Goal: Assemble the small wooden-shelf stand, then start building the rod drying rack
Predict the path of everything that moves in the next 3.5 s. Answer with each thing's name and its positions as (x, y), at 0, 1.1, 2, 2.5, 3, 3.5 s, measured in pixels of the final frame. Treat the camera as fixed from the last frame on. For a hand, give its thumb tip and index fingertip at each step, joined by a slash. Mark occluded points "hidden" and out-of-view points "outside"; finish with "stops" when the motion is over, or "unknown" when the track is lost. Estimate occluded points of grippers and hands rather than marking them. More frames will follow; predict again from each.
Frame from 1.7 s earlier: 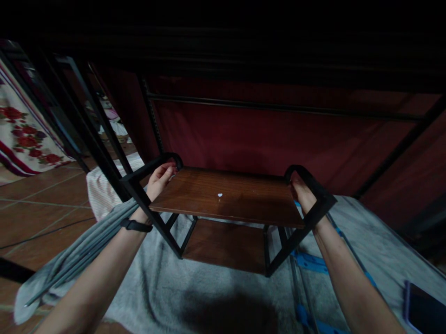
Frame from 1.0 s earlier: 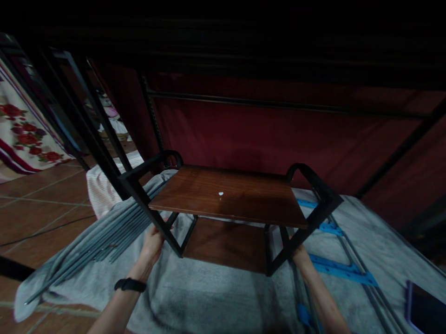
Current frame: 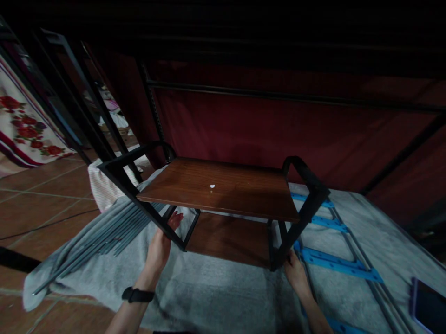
two-tier wooden shelf stand with black frame: (217, 199) (228, 202) (220, 201) (214, 200) (217, 200) (230, 203)
left hand: (164, 222)/(175, 216) (172, 225)/(183, 222) (175, 232)/(186, 228) (173, 232)/(186, 228) (174, 234)/(185, 230) (178, 233)/(188, 233)

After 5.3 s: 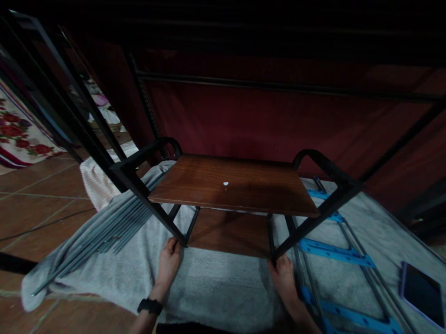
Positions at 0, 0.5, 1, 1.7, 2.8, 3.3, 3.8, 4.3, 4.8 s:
two-tier wooden shelf stand with black frame: (227, 198) (230, 198) (241, 204) (244, 203) (227, 192) (222, 189) (228, 189) (224, 189) (224, 188)
left hand: (181, 242)/(183, 239) (181, 243)/(185, 240) (180, 246)/(185, 242) (182, 247)/(187, 239) (188, 247)/(188, 237) stops
right hand: (270, 259)/(269, 255) (270, 258)/(269, 252) (270, 261)/(271, 256) (271, 260)/(270, 254) (270, 260)/(271, 255) (271, 260)/(271, 255) (275, 263)/(271, 260) (279, 260)/(277, 261) (279, 258)/(273, 253)

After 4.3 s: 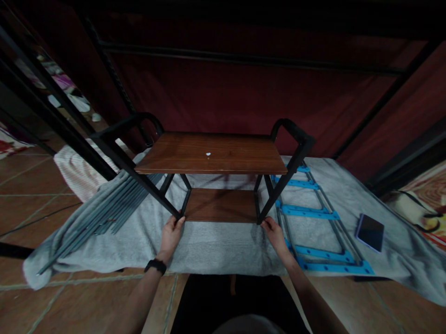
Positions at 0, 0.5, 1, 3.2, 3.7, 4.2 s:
two-tier wooden shelf stand with black frame: (212, 168) (212, 167) (212, 167) (221, 167) stops
left hand: (184, 218)/(183, 212) (184, 218)/(183, 212) (184, 218)/(183, 213) (178, 219)/(177, 223) (181, 219)/(180, 220) (182, 219)/(180, 220)

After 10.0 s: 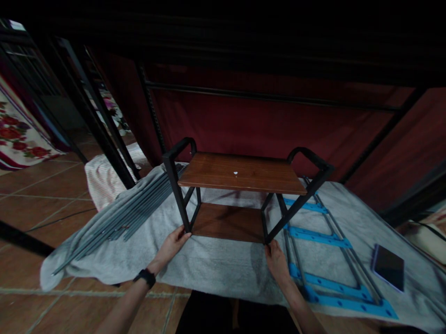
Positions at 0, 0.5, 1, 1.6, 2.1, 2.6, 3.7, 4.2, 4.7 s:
two-tier wooden shelf stand with black frame: (234, 186) (234, 185) (234, 184) (228, 183) stops
left hand: (191, 233)/(192, 225) (190, 229)/(188, 212) (185, 175)/(182, 165) (174, 176)/(175, 168) (170, 175)/(172, 168) stops

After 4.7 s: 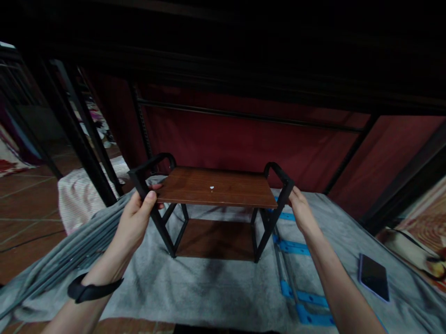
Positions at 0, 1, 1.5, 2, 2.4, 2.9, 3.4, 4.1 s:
left hand: (156, 194)/(158, 185) (158, 194)/(161, 185) (154, 197)/(160, 186) (150, 199)/(155, 200) (150, 200)/(150, 202) (152, 197)/(151, 206) (152, 198)/(150, 202) (153, 200)/(154, 199)
right hand: (285, 188)/(282, 196) (270, 170)/(266, 174) (274, 171)/(271, 176) (285, 178)/(278, 178) (296, 186)/(277, 185) (297, 188)/(276, 186) stops

